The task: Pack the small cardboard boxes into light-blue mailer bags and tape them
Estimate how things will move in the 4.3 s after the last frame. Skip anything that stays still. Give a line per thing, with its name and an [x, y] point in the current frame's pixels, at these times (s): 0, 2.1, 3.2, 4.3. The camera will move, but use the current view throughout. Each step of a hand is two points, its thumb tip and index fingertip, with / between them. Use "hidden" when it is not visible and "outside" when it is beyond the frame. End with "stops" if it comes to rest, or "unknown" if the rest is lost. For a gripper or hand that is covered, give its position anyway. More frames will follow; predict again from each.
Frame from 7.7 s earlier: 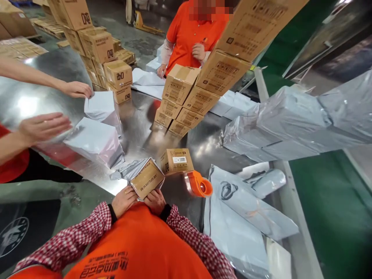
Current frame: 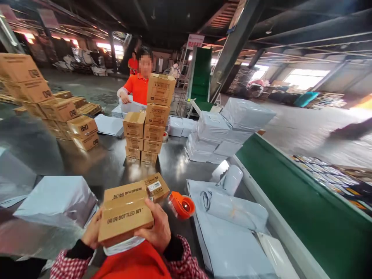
small cardboard box with Bottled Joy print: [125, 212] [153, 185] [146, 204] [146, 195]
small cardboard box with white barcode label: [156, 188] hidden [156, 182] [111, 214]
left hand: [114, 212]/[115, 204] [140, 204]/[141, 191] [138, 199]/[141, 187] [90, 228]/[93, 218]
right hand: [135, 235]/[144, 200] [158, 203]/[157, 193] [160, 208]/[155, 173] [155, 206]/[159, 192]

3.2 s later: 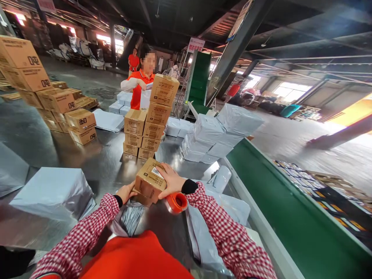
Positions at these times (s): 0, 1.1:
small cardboard box with Bottled Joy print: [142, 198] [143, 189]
small cardboard box with white barcode label: [152, 177] [107, 204]
left hand: [135, 193]/[138, 182] [89, 218]/[91, 209]
right hand: [158, 200]/[154, 168] [152, 200]/[156, 187]

